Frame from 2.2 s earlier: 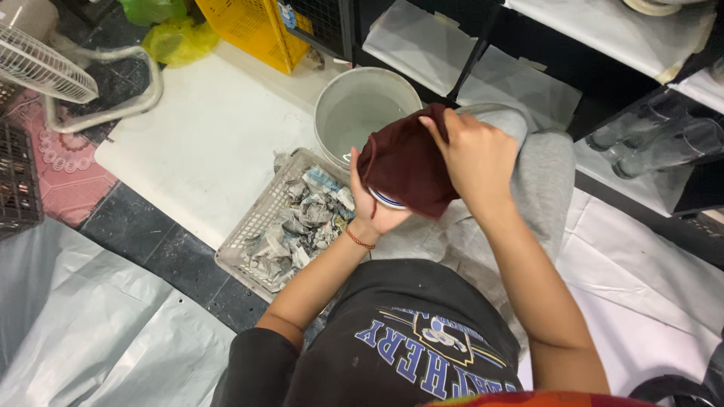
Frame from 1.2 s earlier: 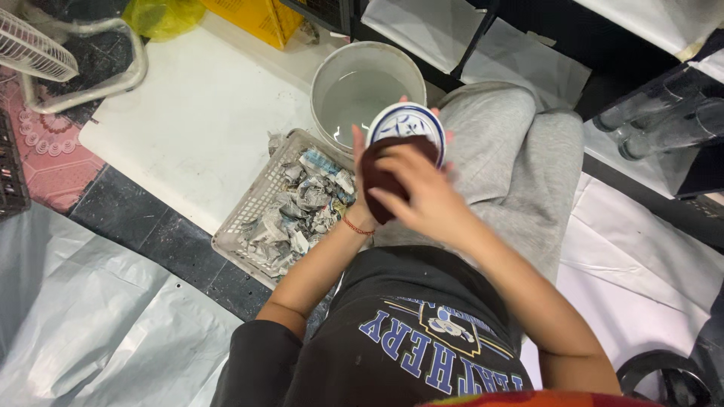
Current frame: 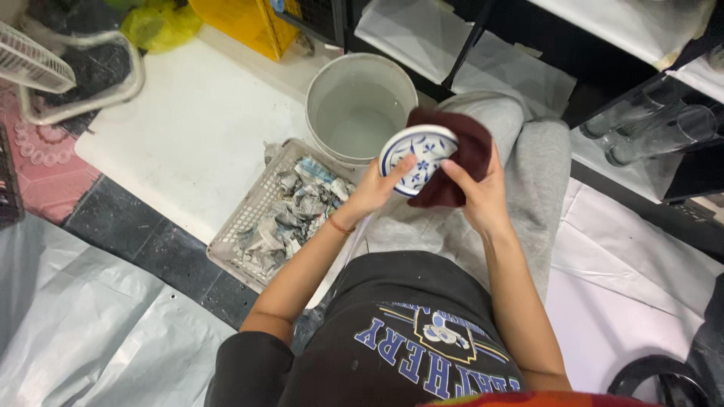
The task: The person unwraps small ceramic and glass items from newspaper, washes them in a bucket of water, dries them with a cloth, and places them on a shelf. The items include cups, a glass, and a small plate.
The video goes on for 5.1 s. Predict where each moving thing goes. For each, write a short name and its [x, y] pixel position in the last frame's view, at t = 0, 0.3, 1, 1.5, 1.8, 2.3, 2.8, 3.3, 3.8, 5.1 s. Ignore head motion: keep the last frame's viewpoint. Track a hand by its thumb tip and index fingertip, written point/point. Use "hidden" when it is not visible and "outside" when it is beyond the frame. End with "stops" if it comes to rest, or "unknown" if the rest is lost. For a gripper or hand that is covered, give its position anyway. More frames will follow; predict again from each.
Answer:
maroon cloth: [462, 153] [465, 167] [465, 169] [461, 173] [459, 167] [473, 165] [448, 177] [468, 178] [418, 198] [597, 85]
small blue-and-white floral plate: [416, 159] [417, 167] [426, 162] [424, 174] [430, 149] [438, 155] [443, 156] [429, 158] [437, 154] [608, 36]
left hand: [415, 159]/[423, 155] [420, 165]/[405, 152] [423, 147]/[413, 137] [439, 166]/[432, 150] [411, 137]/[411, 133] [388, 125]/[427, 123] [409, 156]/[438, 158] [386, 145]/[424, 138] [397, 147]/[427, 139] outside
right hand: [447, 163]/[460, 133] [447, 163]/[460, 139] [452, 159]/[468, 140] [452, 168]/[464, 148] [463, 150]/[477, 138] [457, 186]/[473, 183] [420, 207]/[410, 191] [454, 188]/[467, 164] [421, 208]/[429, 177] [599, 80]/[615, 51]

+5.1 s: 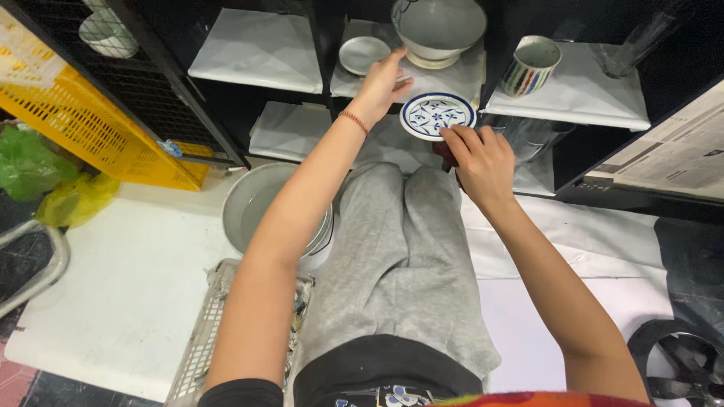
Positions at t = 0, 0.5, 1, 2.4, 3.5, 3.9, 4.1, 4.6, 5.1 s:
maroon cloth: [446, 155] [440, 126] [440, 124] [429, 143] [352, 176] [297, 122] [277, 113] [279, 143] hidden
small blue-and-white floral plate: [438, 116] [441, 92] [439, 88] [437, 70] [440, 94] [440, 94] [440, 94] hidden hidden
stack of bowls with large grey bowl on top: [439, 28] [430, 29] [430, 29] [438, 30] [453, 58] [453, 58] [453, 58] hidden hidden
left hand: [400, 49]/[401, 57] [414, 33]/[415, 45] [406, 47]/[408, 51] [413, 31]/[413, 47] [360, 174]/[355, 144] [282, 124]/[242, 104] [271, 149]/[254, 126] [254, 293]/[254, 285] [252, 355]/[245, 341]
right hand: [447, 149]/[444, 129] [442, 122]/[444, 106] [438, 119]/[444, 103] [422, 124]/[439, 81] [346, 155]/[358, 129] [275, 89]/[284, 60] [282, 106]/[275, 68] [242, 282]/[229, 278] [229, 328]/[224, 326]

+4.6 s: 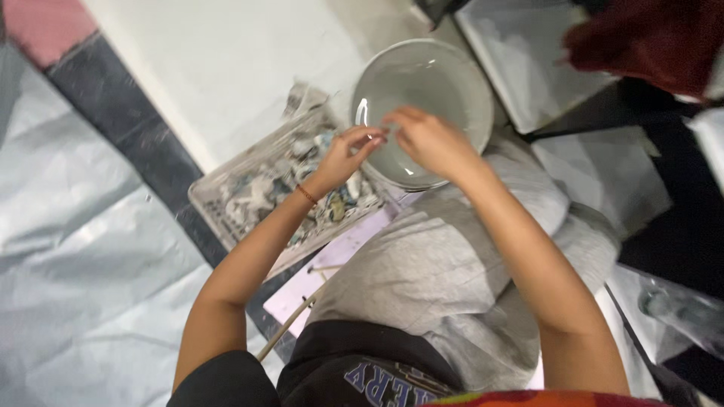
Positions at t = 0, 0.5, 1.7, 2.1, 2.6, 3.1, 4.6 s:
crumpled newspaper wrapping: hidden hidden [279, 196] [286, 214] [290, 214] [297, 213] [300, 207]
left hand: [377, 144]/[382, 135] [297, 168]/[301, 153] [272, 198]/[282, 186] [273, 200]/[288, 195] [272, 203]/[288, 199] [271, 204]/[293, 195] [277, 203]/[302, 198]
right hand: [399, 138]/[389, 120] [321, 146]/[315, 137] [307, 216]/[310, 206] [312, 254]/[314, 227] [296, 274]/[300, 266] [319, 243]/[317, 229] [324, 214]/[328, 190]

